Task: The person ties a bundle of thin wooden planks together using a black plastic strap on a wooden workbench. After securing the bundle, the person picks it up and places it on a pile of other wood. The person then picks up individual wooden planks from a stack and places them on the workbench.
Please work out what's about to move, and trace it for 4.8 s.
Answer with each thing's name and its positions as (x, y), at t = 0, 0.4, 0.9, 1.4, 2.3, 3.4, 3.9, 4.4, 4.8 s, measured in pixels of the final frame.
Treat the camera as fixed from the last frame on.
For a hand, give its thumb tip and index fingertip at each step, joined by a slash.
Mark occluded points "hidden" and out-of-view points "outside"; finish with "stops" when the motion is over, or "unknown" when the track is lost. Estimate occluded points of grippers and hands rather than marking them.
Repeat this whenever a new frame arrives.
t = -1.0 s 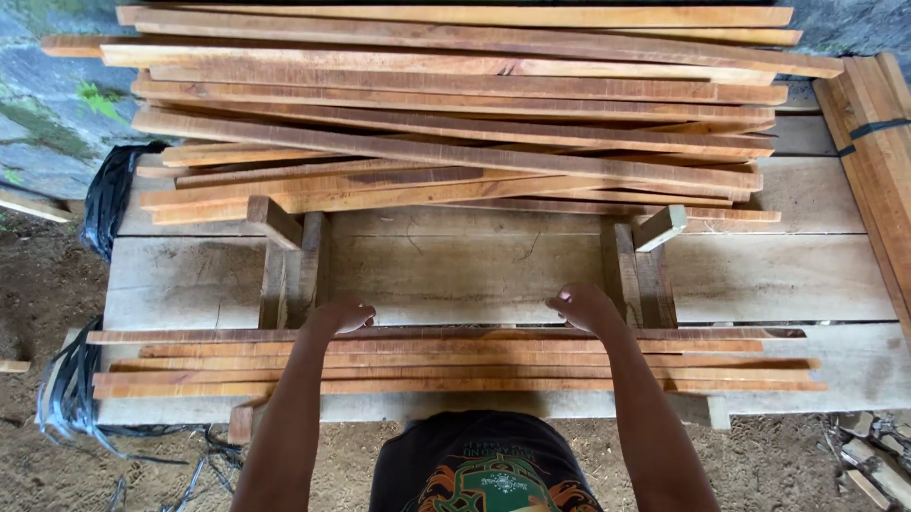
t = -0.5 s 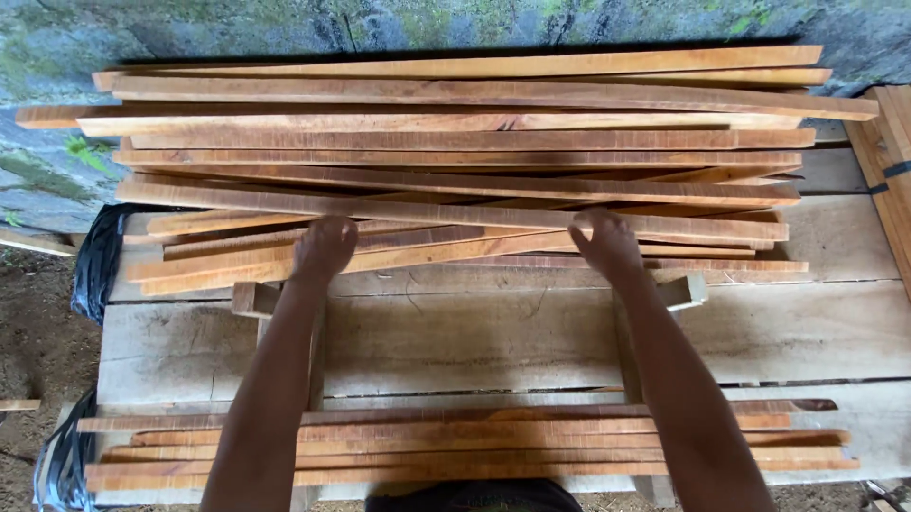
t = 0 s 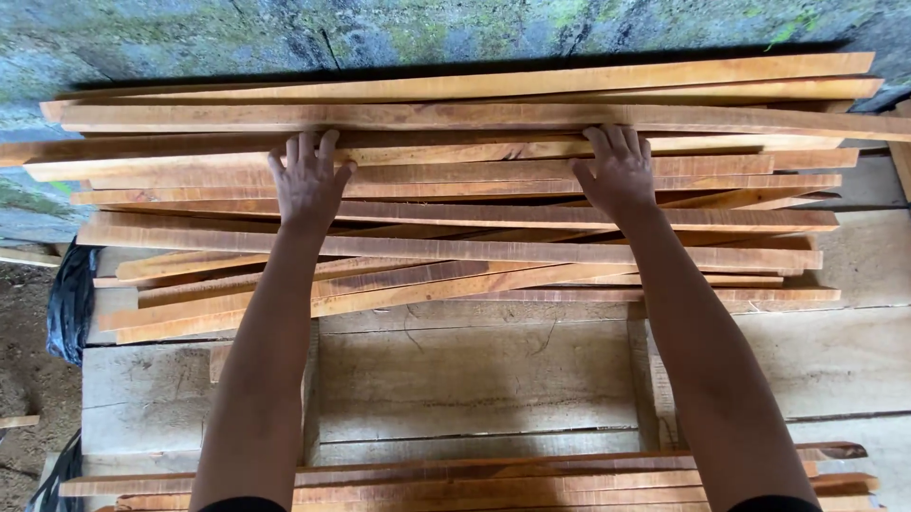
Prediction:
long thin wooden plank with a dark knot: (438, 152) (433, 174) (465, 277) (458, 373) (466, 382) (459, 426) (456, 437) (460, 453) (460, 448)
left hand: (350, 166)/(328, 134) (337, 190)/(322, 167) (330, 314)/(292, 287) (369, 395)/(349, 375) (379, 397)/(369, 379) (369, 445)/(356, 439) (366, 453)/(368, 441) (359, 449)/(361, 455) (361, 443)/(360, 448)
right hand: (579, 162)/(588, 130) (581, 174)/(598, 149) (630, 291)/(659, 256) (580, 387)/(609, 368) (591, 395)/(593, 367) (583, 438)/(595, 423) (581, 445)/(589, 438) (587, 440)/(595, 452) (582, 434)/(592, 442)

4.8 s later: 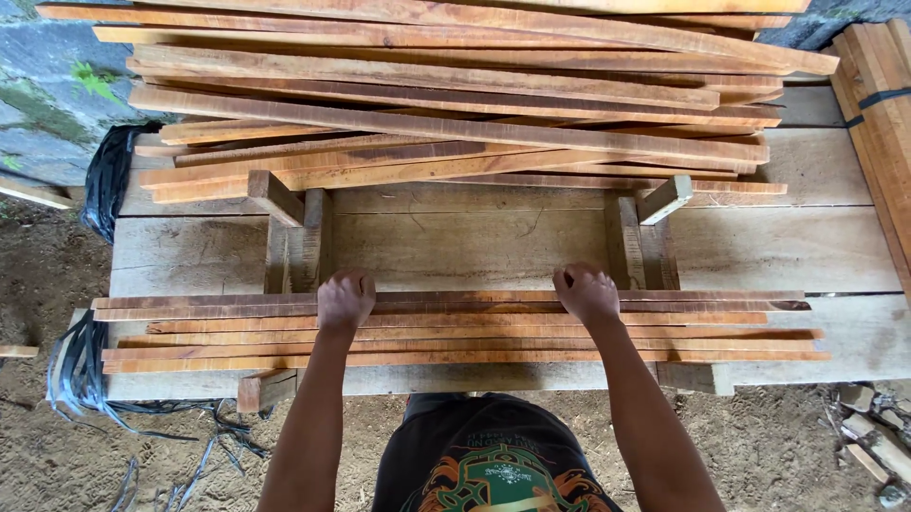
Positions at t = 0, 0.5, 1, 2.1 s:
left hand: (367, 279)/(366, 287) (361, 275)/(361, 291) (366, 198)/(367, 199) (331, 79)/(318, 60)
right hand: (558, 273)/(567, 285) (542, 266)/(561, 289) (552, 189)/(560, 193) (582, 92)/(591, 65)

